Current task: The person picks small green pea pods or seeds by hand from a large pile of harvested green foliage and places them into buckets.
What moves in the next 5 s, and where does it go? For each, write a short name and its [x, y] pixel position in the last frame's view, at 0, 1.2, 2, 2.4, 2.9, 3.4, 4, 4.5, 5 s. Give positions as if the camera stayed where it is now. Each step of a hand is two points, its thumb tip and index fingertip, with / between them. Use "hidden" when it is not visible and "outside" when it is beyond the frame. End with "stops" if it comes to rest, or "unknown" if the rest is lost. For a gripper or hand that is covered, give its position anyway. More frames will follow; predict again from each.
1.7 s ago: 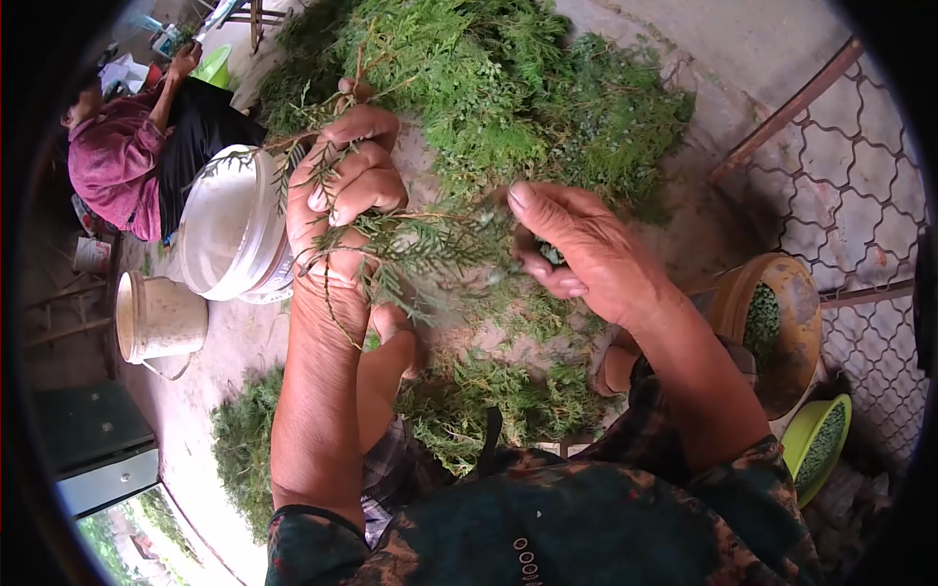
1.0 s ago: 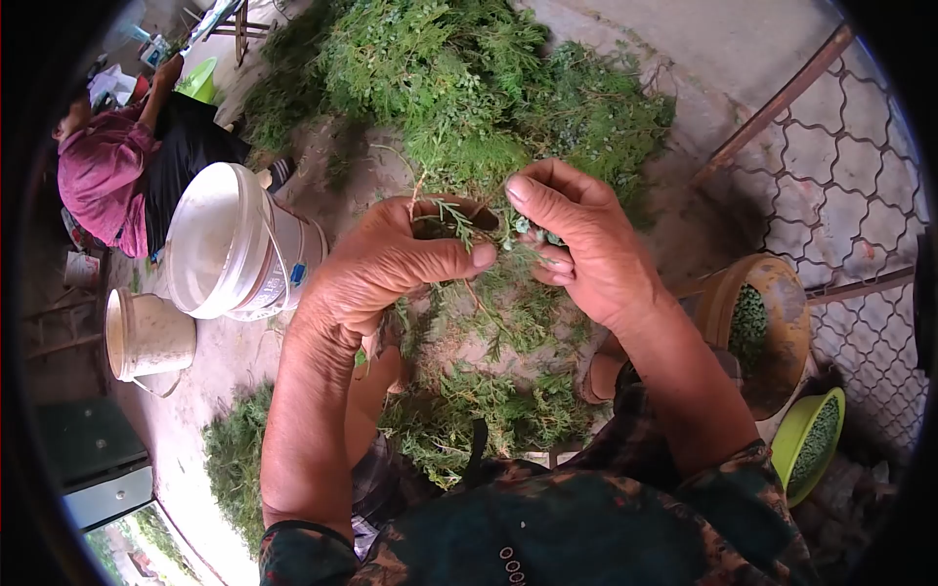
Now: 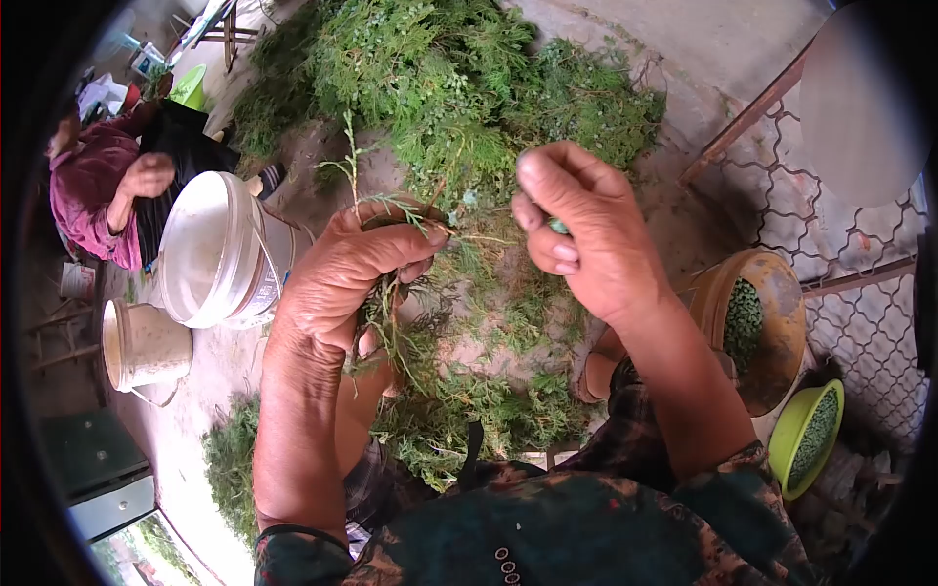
thin green cypress sprig: [407, 242] [395, 248] [461, 243] hidden hidden hidden hidden [328, 229] [402, 228]
handful of small green seed cones: [557, 226] [615, 174] [569, 218] [507, 237] [426, 265] [354, 292] [374, 322] hidden hidden
left hand: [433, 236]/[429, 219] [417, 238]/[416, 204] [459, 248]/[465, 242] [458, 213]/[462, 210] [334, 212]/[330, 189] [356, 184]/[350, 181] [319, 186]/[307, 170] [284, 240]/[266, 186] [414, 236]/[418, 182]
right hand: [541, 160]/[527, 172] [606, 127]/[596, 135] [556, 174]/[544, 149] [514, 159]/[505, 152] [360, 204]/[366, 221] [328, 250]/[334, 287] [335, 292]/[347, 287] [335, 236]/[351, 265] [412, 222]/[428, 235]

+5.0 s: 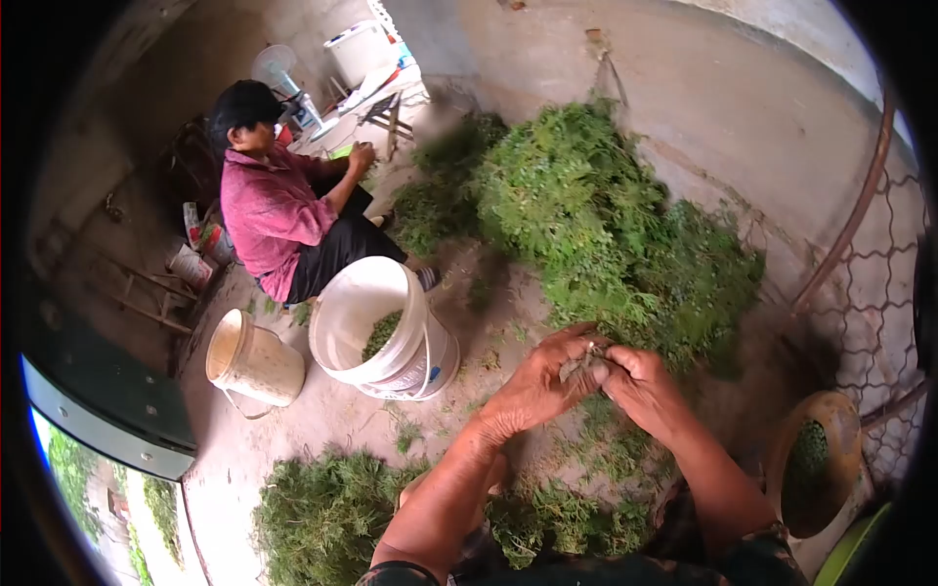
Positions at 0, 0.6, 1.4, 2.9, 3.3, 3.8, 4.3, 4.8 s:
thin green cypress sprig: [589, 366] [595, 350] [576, 336] [560, 316] [588, 335] [603, 349] [604, 349] [558, 328]
handful of small green seed cones: hidden [681, 393] hidden [712, 342] [673, 380] [669, 401] [683, 386] [695, 372]
left hand: [599, 373]/[605, 340] [582, 294]/[591, 307] [545, 293]/[552, 296] [523, 303]/[531, 298] [545, 310]/[552, 305] [558, 316]/[564, 313] [562, 323]/[557, 317] [504, 295]/[509, 300]
right hand: [596, 364]/[601, 373] [670, 349]/[662, 361] [639, 378]/[634, 363] [705, 314]/[696, 312] [667, 338]/[658, 328] [651, 364]/[634, 344] [667, 358]/[664, 339] [688, 337]/[669, 340]

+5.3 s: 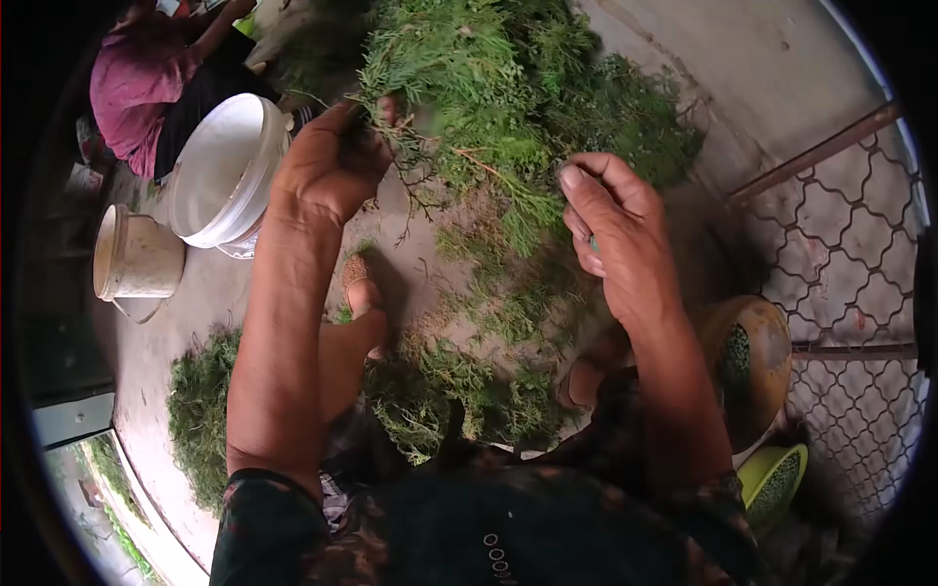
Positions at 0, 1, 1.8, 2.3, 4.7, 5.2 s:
left hand: [350, 100]/[363, 98] [206, 356]/[203, 344] unknown
right hand: [571, 170]/[559, 174] [774, 276]/[758, 268] unknown

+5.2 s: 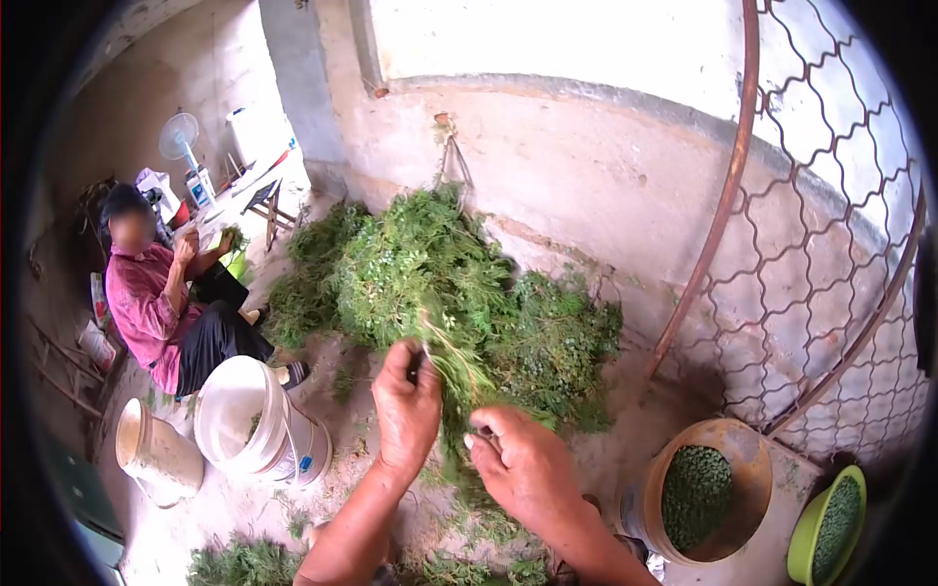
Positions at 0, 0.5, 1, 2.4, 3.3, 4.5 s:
bushy green cypress branch: [459, 378] [475, 386] [467, 391] [509, 375] [478, 404] [475, 415]
left hand: [433, 357]/[430, 354] [455, 402]/[455, 389] [446, 414]/[448, 394] [455, 412]/[438, 384] [458, 425]/[465, 402] [452, 432]/[468, 420]
right hand: [477, 441]/[484, 417] [481, 411]/[480, 387] [458, 453]/[448, 424] [493, 415]/[497, 407] [477, 421]/[486, 402] [491, 411]/[500, 394]

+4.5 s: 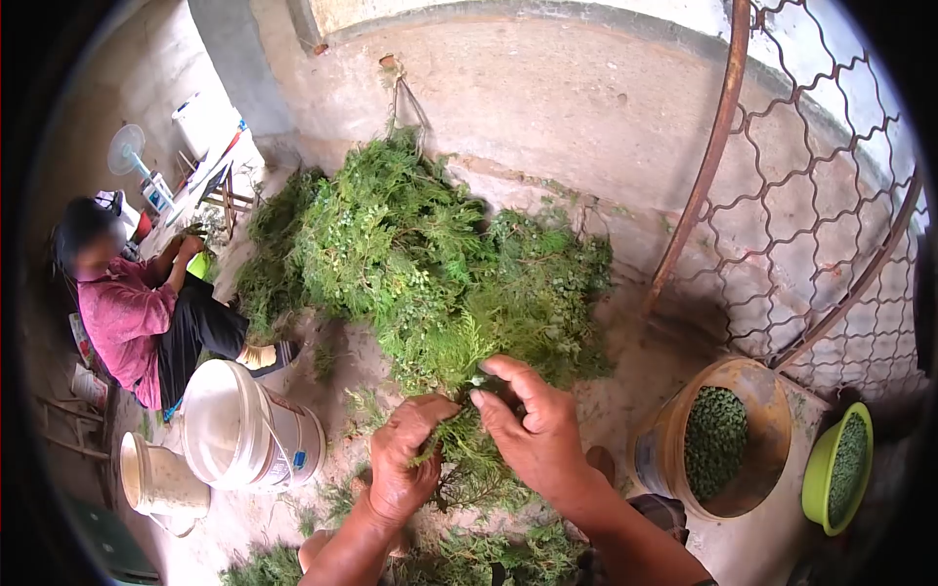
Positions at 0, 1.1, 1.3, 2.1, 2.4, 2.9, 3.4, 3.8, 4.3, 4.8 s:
bushy green cypress branch: [462, 403] [439, 433] [438, 424] [447, 429] [441, 445] [426, 448] [391, 429] [356, 438] [323, 444] [299, 449]
left hand: [437, 425]/[453, 411] [427, 454]/[437, 435] [424, 456]/[433, 436] [432, 459]/[443, 440] [433, 464]/[446, 445] [445, 480]/[459, 474] [415, 438]/[413, 412] [419, 389]/[414, 383] [325, 437]/[327, 434] [314, 446]/[317, 438]
right hand: [481, 396]/[489, 371] [466, 427]/[468, 400] [458, 442]/[460, 410] [471, 437]/[472, 406] [516, 408]/[511, 392] [509, 413]/[508, 425] [472, 433]/[486, 425] [428, 424]/[448, 399] [338, 430]/[343, 420] [339, 427]/[345, 403]

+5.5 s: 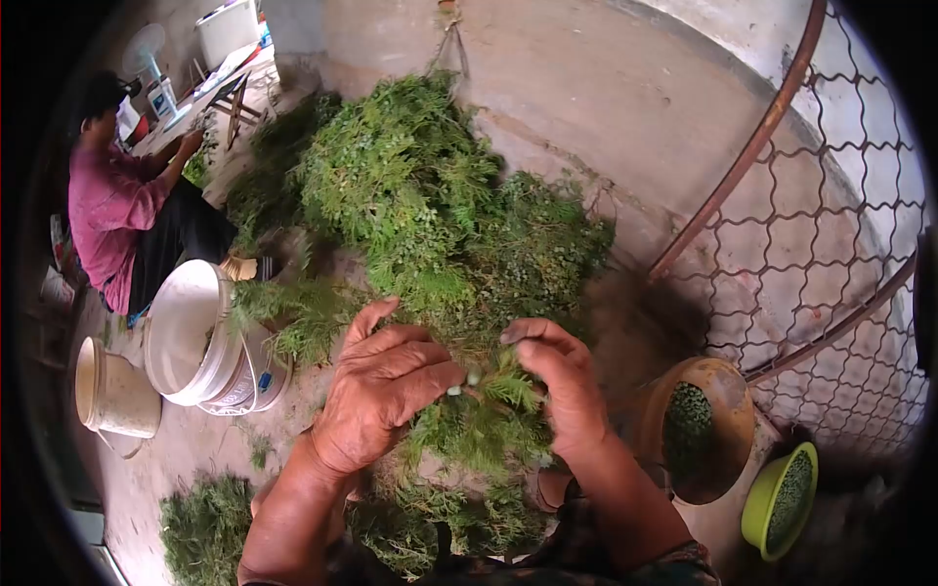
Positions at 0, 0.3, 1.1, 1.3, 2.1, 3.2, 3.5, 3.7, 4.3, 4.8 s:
bushy green cypress branch: [418, 374] [438, 375] [474, 373] [477, 370] [478, 380] [450, 369] [449, 368] [465, 376] [449, 382] [457, 415]
handful of small green seed cones: hidden [597, 329] hidden hidden [608, 372] hidden hidden hidden hidden hidden
left hand: [430, 391]/[456, 374] [452, 388]/[473, 373] [494, 401]/[541, 371] [505, 409]/[544, 385] [506, 403]/[522, 386] [488, 408]/[507, 394] [486, 405]/[503, 390] [486, 400]/[500, 386] [494, 419]/[503, 416] [506, 427]/[526, 420]
right hand: [535, 341]/[523, 335] [621, 306]/[594, 308] [553, 354]/[533, 341] [554, 356]/[534, 344] [592, 349]/[585, 349] [527, 402]/[527, 386] [523, 398]/[526, 383] [633, 332]/[635, 325] [634, 359]/[634, 347] [477, 409]/[445, 385]

